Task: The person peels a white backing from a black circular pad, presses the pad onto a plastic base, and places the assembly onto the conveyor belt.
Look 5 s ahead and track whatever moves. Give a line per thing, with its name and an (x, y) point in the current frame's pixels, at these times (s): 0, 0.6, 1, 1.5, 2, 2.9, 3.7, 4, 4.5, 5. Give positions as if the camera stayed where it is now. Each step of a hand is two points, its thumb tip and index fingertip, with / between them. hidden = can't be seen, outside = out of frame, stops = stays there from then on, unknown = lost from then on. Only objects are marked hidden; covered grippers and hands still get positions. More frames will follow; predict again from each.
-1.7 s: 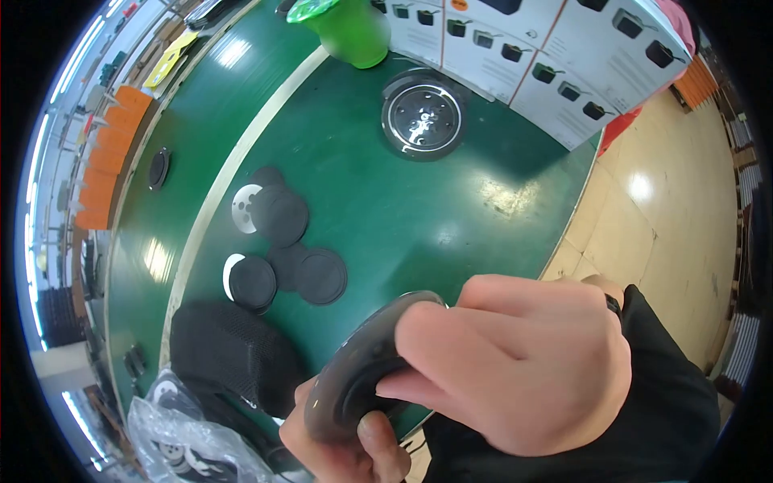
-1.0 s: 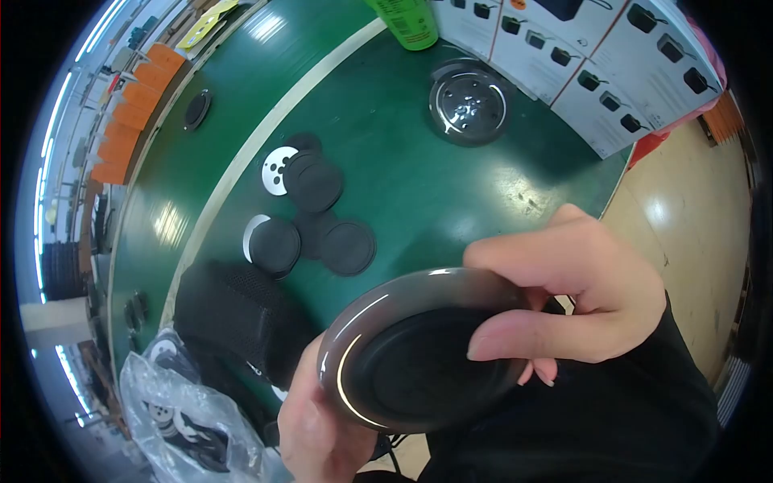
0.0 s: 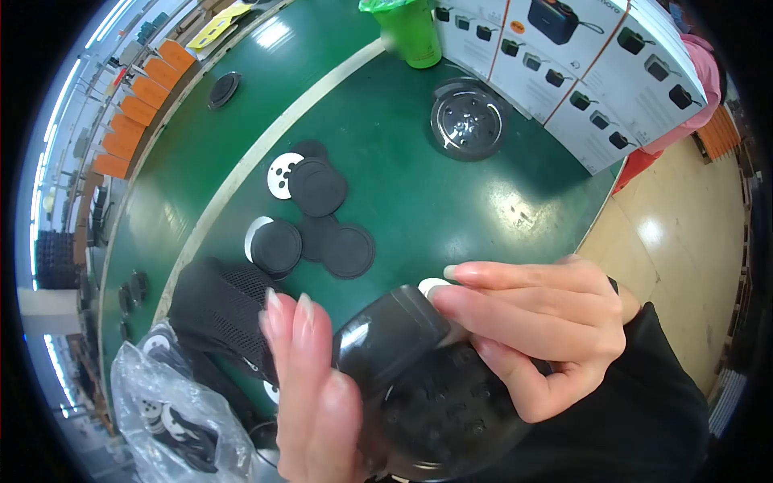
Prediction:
smoky plastic base with black pad: (429, 392) (458, 353) (186, 177) outside stops
black circular pad: (319, 188) (319, 188) (319, 188) (322, 187) (342, 194) (368, 382) (376, 403) (371, 395) (392, 366) (367, 297)
white round backing paper: hidden hidden hidden hidden hidden (373, 354) (375, 374) (358, 370) (387, 342) (366, 294)
left hand: (376, 367)/(274, 319) (405, 350)/(387, 324) (182, 172)/(188, 190) (305, 183)/(277, 158) (336, 231)/(310, 185) (343, 442)/(314, 349) (364, 427)/(341, 336) (353, 410)/(300, 336) (381, 416)/(338, 358) (327, 318)/(304, 269)
right hand: (488, 322)/(505, 329) (467, 317)/(476, 302) (488, 271)/(485, 255) (439, 271)/(452, 252) (408, 294)/(389, 278) (389, 467)/(418, 472) outside/(455, 475) (415, 478)/(434, 463) (429, 419)/(464, 419) (419, 362)/(456, 339)

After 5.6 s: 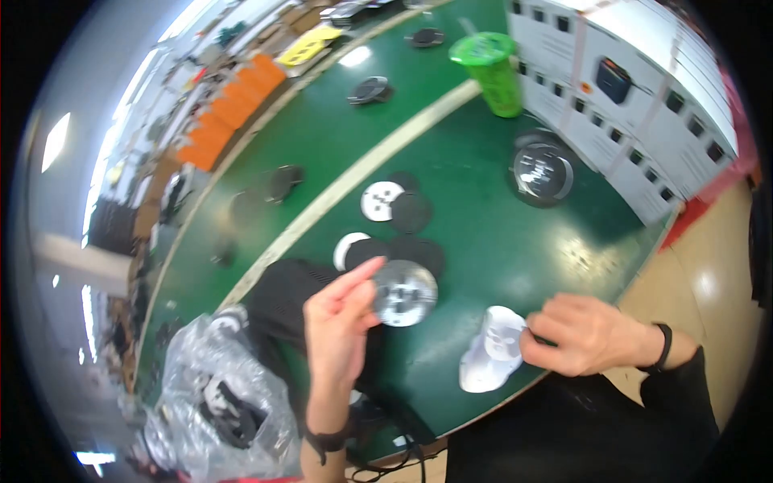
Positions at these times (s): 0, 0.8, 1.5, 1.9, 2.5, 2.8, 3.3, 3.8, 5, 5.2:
black circular pad: (402, 293) (488, 323) (624, 272) (621, 338) (539, 393) (532, 390) (482, 286) (506, 391) (478, 372) (473, 368)
smoky round plastic base: (542, 170) (542, 170) (542, 170) (554, 236) (494, 319) (517, 365) (511, 330) (467, 335) (507, 370) (490, 351)
white round backing paper: (504, 332) (504, 313) stops
left hand: (369, 285)/(375, 262) (474, 284)/(503, 274) (530, 185)/(506, 135) (529, 270)/(532, 242) (496, 365)/(492, 327) (488, 397)/(501, 318) (522, 372)/(502, 303) (447, 370)/(412, 310) (438, 382)/(431, 348) (453, 384)/(426, 339)
right hand: (541, 343)/(549, 342) (512, 346)/(501, 321) (633, 273)/(636, 261) (628, 329)/(626, 318) (560, 373)/(562, 362) (555, 370)/(559, 363) (494, 278)/(494, 273) (538, 366)/(527, 368) (519, 368)/(509, 373) (506, 352)/(500, 344)

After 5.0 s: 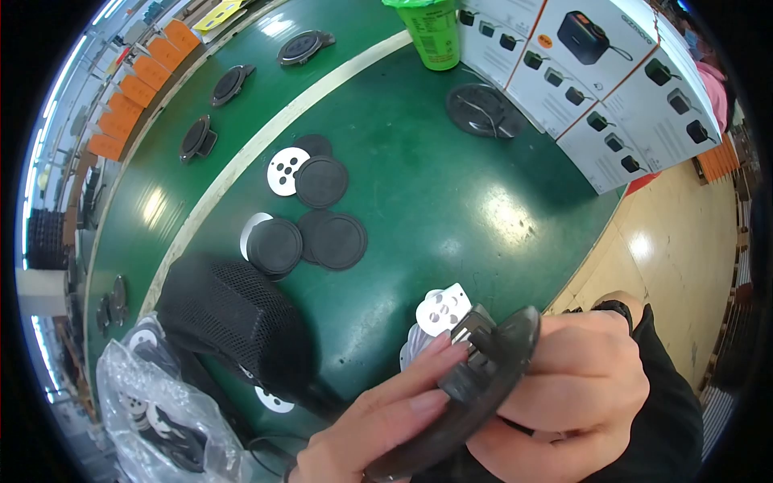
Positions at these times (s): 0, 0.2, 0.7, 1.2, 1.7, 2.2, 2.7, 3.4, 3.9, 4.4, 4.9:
black circular pad: (431, 422) (425, 420) (412, 379) (391, 362) (378, 376) (387, 379) (409, 363) (390, 391) (398, 382) (389, 375) (225, 112)
smoky round plastic base: (465, 392) (440, 371) (406, 338) (395, 326) (377, 335) (379, 345) (402, 350) (394, 378) (399, 372) (389, 362) (228, 117)
left hand: (377, 410)/(361, 378) (398, 414)/(351, 367) (403, 391)/(356, 340) (373, 378)/(345, 335) (357, 391)/(314, 336) (347, 383)/(326, 344) (352, 364)/(330, 327) (325, 388)/(331, 334) (335, 395)/(334, 316) (360, 392)/(317, 328) (211, 107)/(219, 110)
right hand: (489, 408)/(479, 424) (468, 388)/(462, 388) (458, 398)/(439, 361) (432, 369)/(430, 342) (440, 362)/(445, 345) (425, 345)/(467, 324) (430, 329)/(461, 288) (446, 366)/(439, 357) (442, 380)/(446, 358) (446, 406)/(431, 351) (457, 294)/(452, 269)

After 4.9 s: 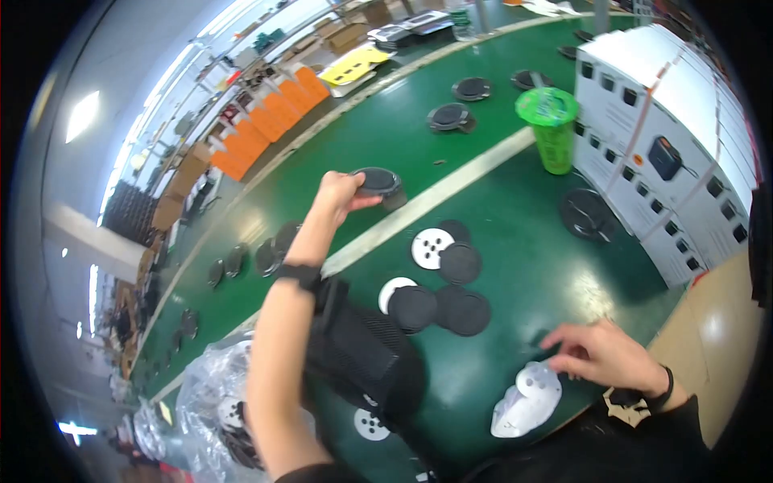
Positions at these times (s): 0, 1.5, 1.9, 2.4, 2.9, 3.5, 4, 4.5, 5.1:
black circular pad: (376, 181) (441, 112) stops
smoky round plastic base: (378, 186) (455, 116) stops
black circular pad: (465, 312) (526, 391) (520, 378) (502, 384) (498, 393) (537, 389) (514, 389) (505, 389) (518, 384)
white round backing paper: hidden hidden (524, 369) (508, 374) (504, 381) (511, 377) (517, 374) (508, 378) (519, 374)
left hand: (367, 175)/(371, 179) (503, 393)/(540, 346) (490, 407)/(483, 375) (483, 431)/(485, 399) (489, 428)/(487, 394) (514, 429)/(521, 401) (486, 435)/(483, 397) (489, 432)/(487, 404) (503, 426)/(506, 401)
right hand: (554, 364)/(552, 346) (576, 397)/(578, 393) (549, 416)/(560, 409) (530, 419)/(541, 423) (529, 434)/(533, 434) (533, 432)/(544, 428) (523, 438)/(535, 431) (524, 435)/(538, 423) (541, 424)/(557, 419)

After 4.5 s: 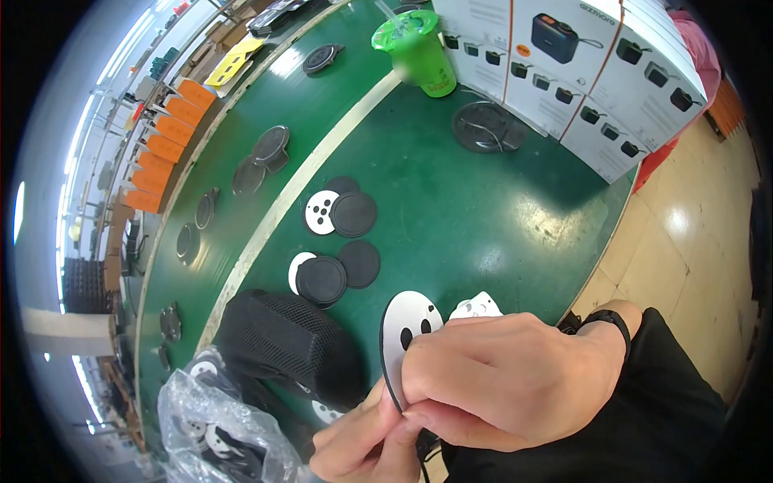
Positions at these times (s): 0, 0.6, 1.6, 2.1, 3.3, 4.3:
black circular pad: (407, 347) (422, 338) (480, 302) (512, 231) (531, 271) (496, 374)
smoky round plastic base: (271, 145) (271, 145) (271, 145) (321, 95) (382, 317) (439, 330)
white round backing paper: (412, 332) (425, 324) (466, 315) stops
left hand: (396, 403)/(374, 372) (405, 396)/(392, 366) (419, 258)/(439, 246) (338, 100)/(300, 83) (371, 357)/(337, 299) (431, 395)/(370, 390)
right hand: (422, 407)/(428, 393) (442, 390)/(462, 382) (504, 274)/(481, 258) (514, 225)/(510, 202) (531, 281)/(519, 259) (475, 374)/(471, 375)

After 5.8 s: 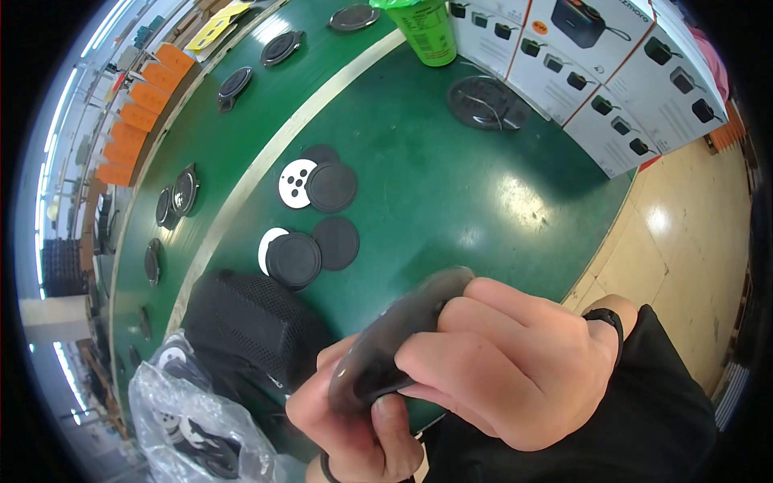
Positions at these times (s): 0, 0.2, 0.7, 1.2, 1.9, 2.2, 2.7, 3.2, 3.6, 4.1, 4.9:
black circular pad: (389, 377) (379, 378) (366, 373) (362, 406) (363, 413) (375, 406) (355, 401) (353, 411) (357, 359) (366, 337) (200, 205)
smoky round plastic base: (393, 341) (359, 366) (352, 343) (358, 369) (358, 382) (359, 385) (355, 386) (354, 398) (359, 347) (367, 328) (201, 207)
left hand: (395, 401)/(327, 361) (377, 399)/(311, 363) (320, 403)/(262, 356) (331, 417)/(266, 392) (325, 419)/(293, 385) (325, 421)/(298, 398) (296, 400)/(288, 372) (289, 413)/(281, 373) (303, 385)/(288, 302) (379, 373)/(310, 295) (182, 218)/(185, 213)
right hand: (428, 359)/(432, 340) (422, 367)/(417, 297) (426, 382)/(446, 358) (433, 401)/(430, 395) (416, 394)/(411, 399) (405, 376)/(429, 373) (424, 422)/(439, 314) (395, 445)/(407, 372) (368, 353)/(398, 328) (394, 369)/(411, 289) (445, 224)/(435, 187)

